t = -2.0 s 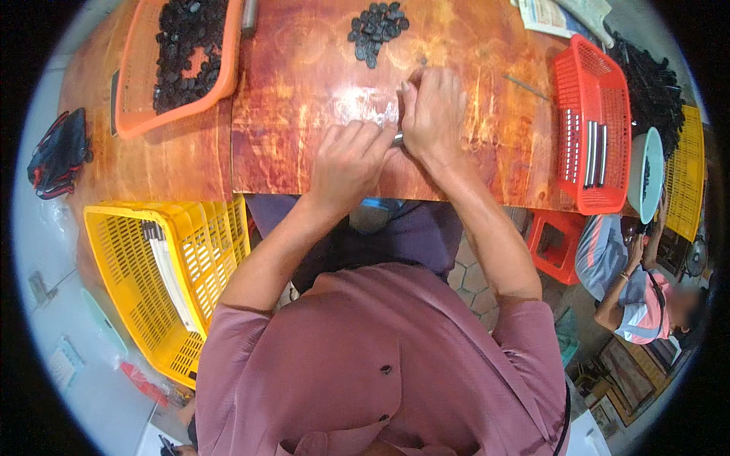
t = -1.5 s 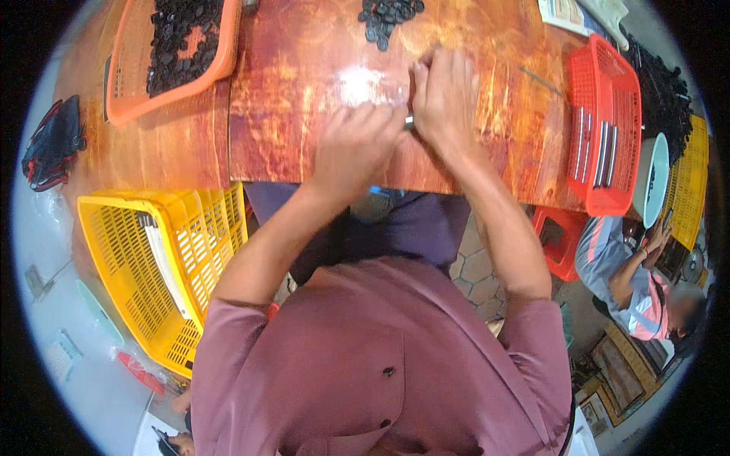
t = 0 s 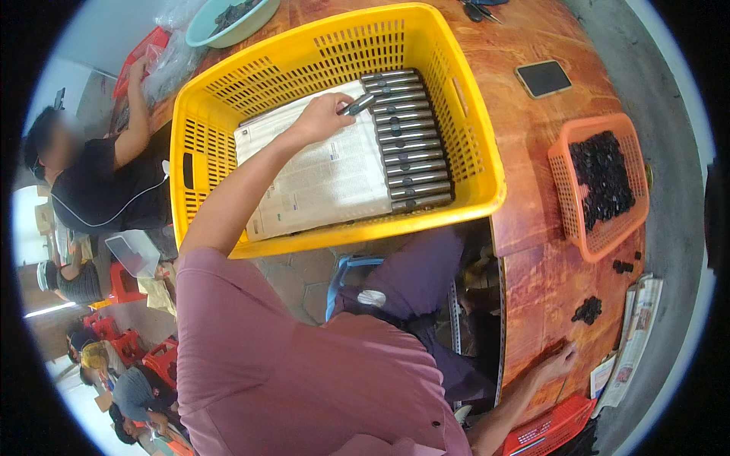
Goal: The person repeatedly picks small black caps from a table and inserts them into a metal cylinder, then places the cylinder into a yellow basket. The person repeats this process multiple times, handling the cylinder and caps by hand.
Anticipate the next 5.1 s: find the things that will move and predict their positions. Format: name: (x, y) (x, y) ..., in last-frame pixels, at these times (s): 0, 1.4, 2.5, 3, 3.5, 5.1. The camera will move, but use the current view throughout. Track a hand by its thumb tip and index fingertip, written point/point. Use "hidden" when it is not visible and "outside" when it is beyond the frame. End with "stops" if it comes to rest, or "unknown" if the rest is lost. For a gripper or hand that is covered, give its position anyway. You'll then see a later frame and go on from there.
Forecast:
metal cylinder: (355, 106) (329, 116) (336, 85) stops
left hand: (350, 120)/(349, 106) (321, 110)/(314, 113) (328, 93)/(331, 86) (347, 109)/(349, 96) (341, 108)/(347, 101) (527, 288)/(533, 287)
right hand: (574, 342)/(564, 343) (574, 346)/(571, 348) (571, 341)/(564, 348) (571, 337)/(563, 346) (563, 336)/(554, 342) (530, 442)/(529, 441)

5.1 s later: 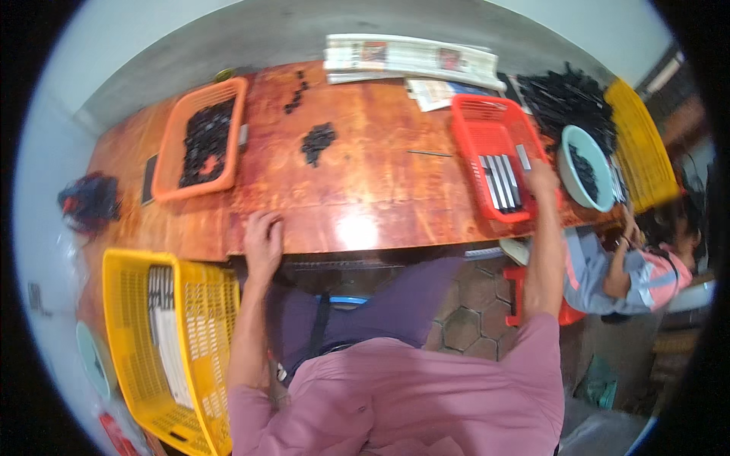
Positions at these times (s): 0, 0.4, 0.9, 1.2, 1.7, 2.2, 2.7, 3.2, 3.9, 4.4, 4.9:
metal cylinder: (526, 165) (365, 195) (314, 206) (310, 202) (308, 202) (307, 202) (308, 201) (310, 209) (308, 199) (313, 198) (309, 215)
small black cap: hidden hidden (313, 164) (313, 163) (319, 168) (326, 173) (332, 178) (326, 176) (327, 176) (300, 185) hidden
left hand: (275, 224)/(275, 217) (328, 213)/(318, 189) (311, 202)/(316, 189) (307, 194)/(314, 185) (305, 192)/(313, 183) (301, 193)/(311, 183) (304, 193)/(313, 184) (302, 204)/(313, 185) (305, 193)/(312, 179) (310, 196)/(311, 174) (304, 195)/(317, 201)
right hand: (528, 171)/(530, 171) (377, 204)/(368, 192) (330, 204)/(332, 197) (329, 168)/(327, 157) (326, 168)/(325, 163) (328, 173)/(327, 170) (342, 173)/(347, 164) (340, 178)/(340, 168) (336, 180)/(336, 169) (316, 188)/(312, 178) (318, 188)/(314, 175)

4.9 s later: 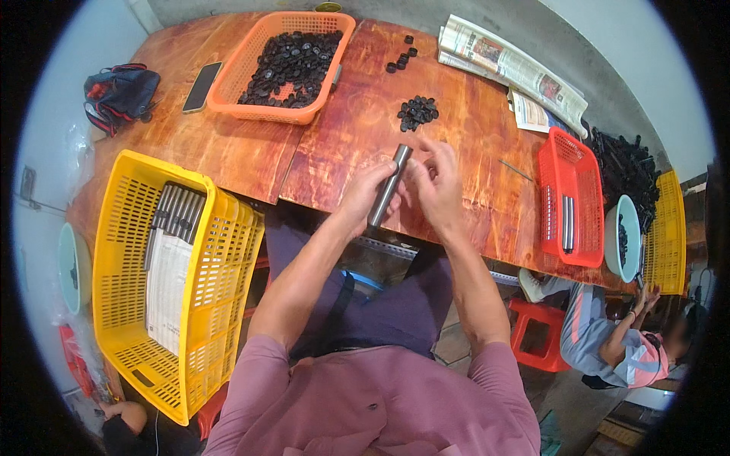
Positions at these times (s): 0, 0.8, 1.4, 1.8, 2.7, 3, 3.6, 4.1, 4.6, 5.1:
metal cylinder: (390, 186) (395, 239) (408, 223) (413, 224) (421, 186) (419, 192) (418, 193) (415, 193) (415, 200) (412, 199)
left hand: (392, 163)/(403, 175) (402, 216)/(411, 229) (399, 233)/(408, 224) (403, 235)/(408, 214) (410, 196)/(415, 176) (411, 201)/(418, 180) (415, 204)/(419, 185) (414, 202)/(414, 183) (410, 211)/(415, 187) (408, 190)/(426, 187)
right hand: (414, 162)/(413, 147) (413, 195)/(412, 180) (417, 231)/(423, 192) (425, 228)/(429, 195) (433, 192)/(434, 180) (434, 200)/(437, 189) (432, 188)/(437, 182) (425, 158)/(435, 154) (424, 163)/(433, 159) (459, 149)/(446, 157)

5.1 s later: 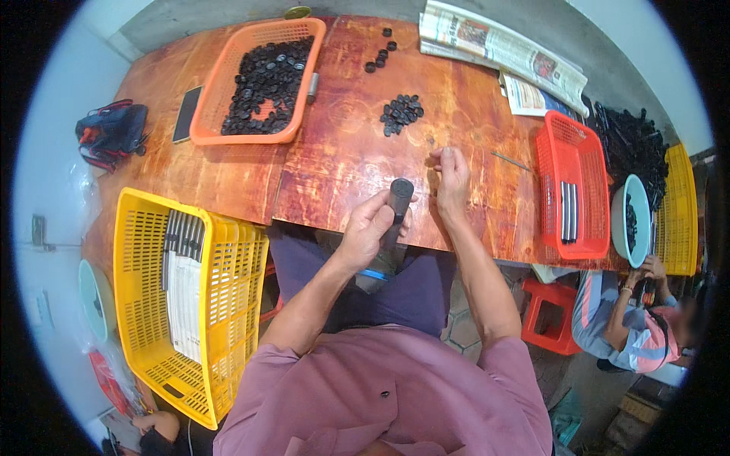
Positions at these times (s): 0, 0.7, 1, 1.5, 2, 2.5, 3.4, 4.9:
metal cylinder: (395, 212) (387, 221) (382, 228) (400, 256) (404, 276) (402, 267) (398, 252) (173, 243)
left hand: (387, 206)/(410, 196) (367, 205)/(390, 190) (377, 202)/(385, 199) (428, 250)/(415, 259) (429, 294)/(416, 291) (409, 269)/(406, 285) (415, 250)/(412, 256) (169, 267)/(158, 255)
right hand: (445, 147)/(434, 156) (390, 238)/(397, 204) (379, 238)/(389, 201) (372, 259)/(377, 227) (379, 278)/(380, 251) (377, 277)/(382, 263) (377, 264)/(381, 249) (412, 207)/(409, 201)

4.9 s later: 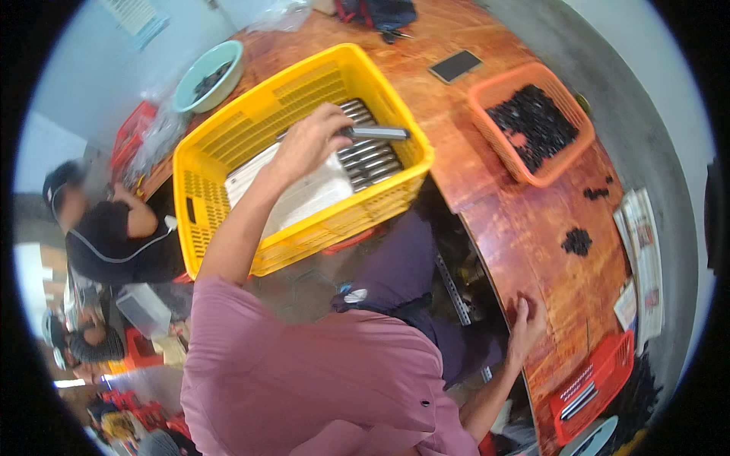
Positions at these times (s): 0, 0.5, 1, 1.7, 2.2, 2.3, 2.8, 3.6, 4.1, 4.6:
metal cylinder: (372, 133) (288, 143) (301, 137) (299, 139) (298, 139) (299, 138) (298, 136) hidden hidden hidden
left hand: (345, 142)/(347, 125) (278, 155)/(275, 147) (295, 147)/(290, 137) (324, 147)/(312, 126) (329, 149)/(313, 127) (329, 149)/(313, 127) (324, 144)/(308, 124) (457, 70)/(445, 50) stops
right hand: (525, 301)/(526, 295) (534, 294)/(535, 292) (535, 296)/(537, 295) (536, 294)/(537, 293) (534, 295)/(536, 295) (534, 295)/(535, 294) (528, 294)/(530, 292) (519, 293)/(520, 291) stops

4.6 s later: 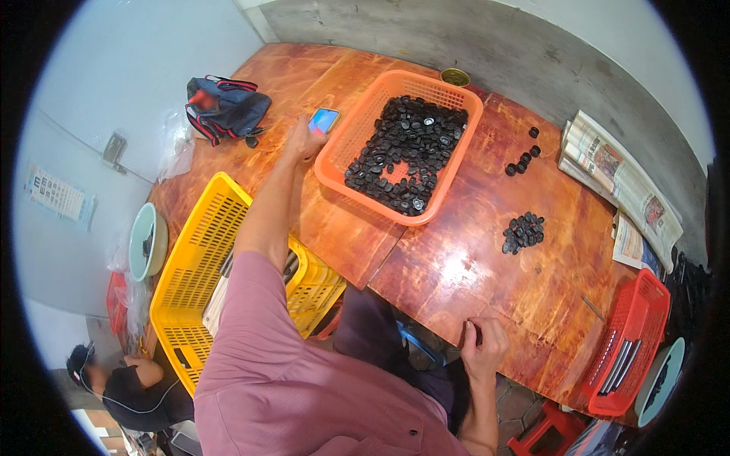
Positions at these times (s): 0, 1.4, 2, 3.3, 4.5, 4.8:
metal cylinder: (627, 365) (627, 365) (627, 365) (658, 343) (480, 307) (481, 308)
left hand: (328, 134)/(308, 116) (307, 111)/(319, 119) (299, 114)/(287, 99) (446, 292)/(450, 274) (482, 293)/(493, 281) (482, 295)/(493, 280)
right hand: (472, 323)/(474, 321) (462, 322)/(465, 324) (466, 321)/(468, 318) (642, 354)/(644, 351) (531, 270)/(533, 262) (517, 247)/(520, 239)

